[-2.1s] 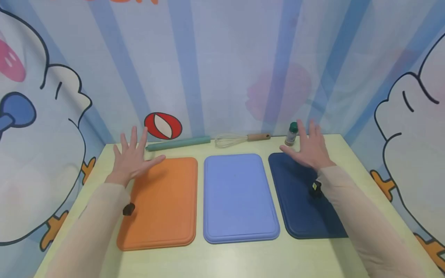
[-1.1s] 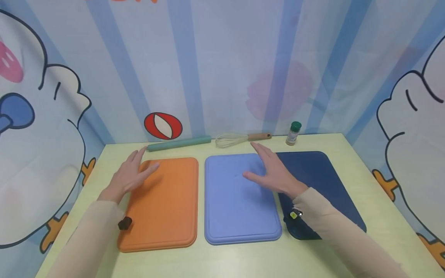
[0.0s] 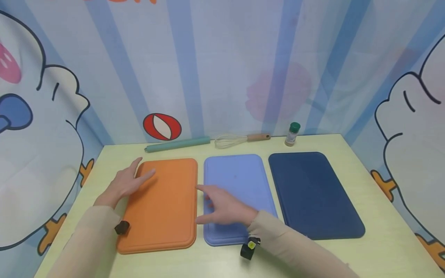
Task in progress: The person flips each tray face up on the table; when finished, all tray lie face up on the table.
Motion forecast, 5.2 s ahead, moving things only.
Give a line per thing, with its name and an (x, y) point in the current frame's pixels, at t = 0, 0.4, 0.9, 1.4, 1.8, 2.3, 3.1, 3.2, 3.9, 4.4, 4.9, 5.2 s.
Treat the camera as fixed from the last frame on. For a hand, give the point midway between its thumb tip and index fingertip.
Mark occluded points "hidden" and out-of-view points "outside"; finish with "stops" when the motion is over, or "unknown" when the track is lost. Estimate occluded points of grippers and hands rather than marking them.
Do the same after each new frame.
left hand: (153, 162) (153, 163) (153, 165) (153, 167) (154, 168) (152, 167) (147, 164) (147, 164) (142, 166) (143, 162) (147, 157) (149, 153)
right hand: (197, 197) (191, 207) (191, 209) (190, 212) (190, 213) (190, 213) (190, 213) (190, 213) (191, 213) (189, 205) (184, 199) (176, 196)

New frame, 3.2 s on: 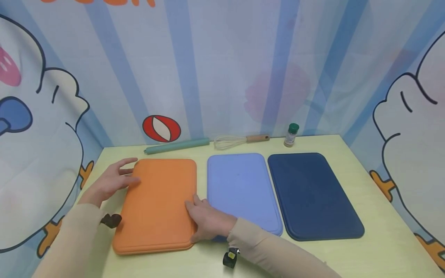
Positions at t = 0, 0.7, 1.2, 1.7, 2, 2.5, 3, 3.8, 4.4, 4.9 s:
orange tray: (159, 204) (158, 202) (159, 200) (162, 199) (164, 197) (168, 195) (174, 194) (179, 192) (182, 190) (183, 190)
left hand: (146, 166) (141, 168) (142, 164) (147, 159) (149, 155) (155, 150) (161, 146) (171, 142) (174, 142) (177, 141)
right hand: (189, 214) (190, 214) (189, 207) (183, 200) (175, 197) (163, 190) (155, 186) (154, 186) (159, 186) (161, 186)

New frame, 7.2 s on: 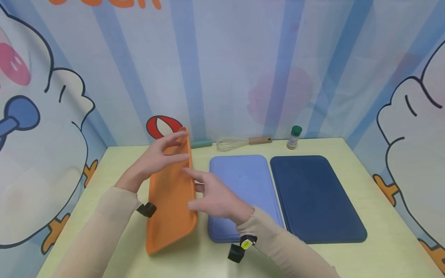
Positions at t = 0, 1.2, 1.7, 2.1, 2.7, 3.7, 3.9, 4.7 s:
orange tray: (172, 192) (180, 187) (183, 187) (181, 187) (178, 188) (173, 191) (171, 192) (168, 196)
left hand: (191, 143) (157, 168) (161, 182) (159, 184) (154, 184) (149, 182) (147, 183) (145, 184)
right hand: (187, 181) (206, 181) (209, 180) (210, 180) (209, 186) (206, 192) (205, 194) (201, 199)

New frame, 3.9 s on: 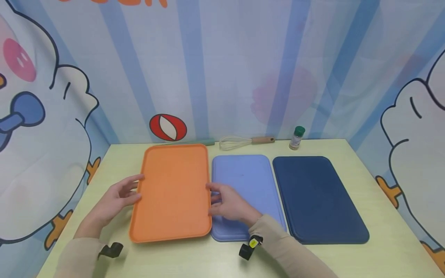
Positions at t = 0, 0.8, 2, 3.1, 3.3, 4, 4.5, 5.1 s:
left hand: (150, 181) (148, 182) (149, 186) (149, 187) (150, 187) (172, 175) (195, 177) (215, 178)
right hand: (207, 193) (203, 198) (202, 201) (200, 202) (200, 202) (217, 190) (237, 181) (254, 180)

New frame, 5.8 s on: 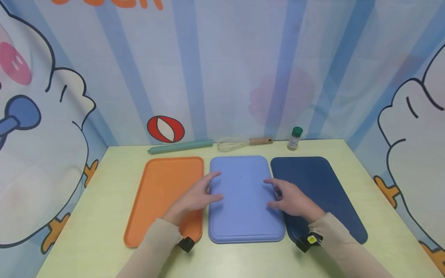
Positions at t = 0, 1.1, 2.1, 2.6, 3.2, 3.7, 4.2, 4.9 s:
light blue tray: (244, 198) (244, 198) (244, 198) (243, 197) (244, 194) (244, 194) (243, 191) (242, 189)
left hand: (222, 180) (225, 180) (227, 181) (223, 178) (216, 171) (215, 167) (216, 165) (218, 161)
right hand: (261, 188) (264, 199) (263, 199) (262, 198) (260, 195) (248, 188) (230, 189) (213, 193)

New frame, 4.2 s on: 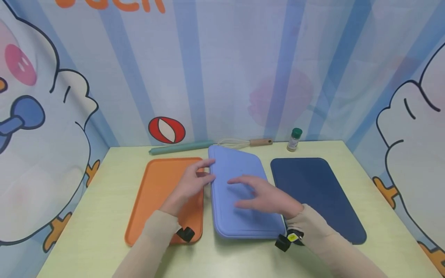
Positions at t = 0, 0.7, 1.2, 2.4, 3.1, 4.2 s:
light blue tray: (243, 192) (242, 189) (242, 186) (241, 183) (234, 185) (233, 188)
left hand: (216, 165) (219, 161) (222, 159) (228, 147) (236, 144) (241, 145)
right hand: (230, 189) (213, 193) (214, 190) (222, 175) (229, 170) (240, 172)

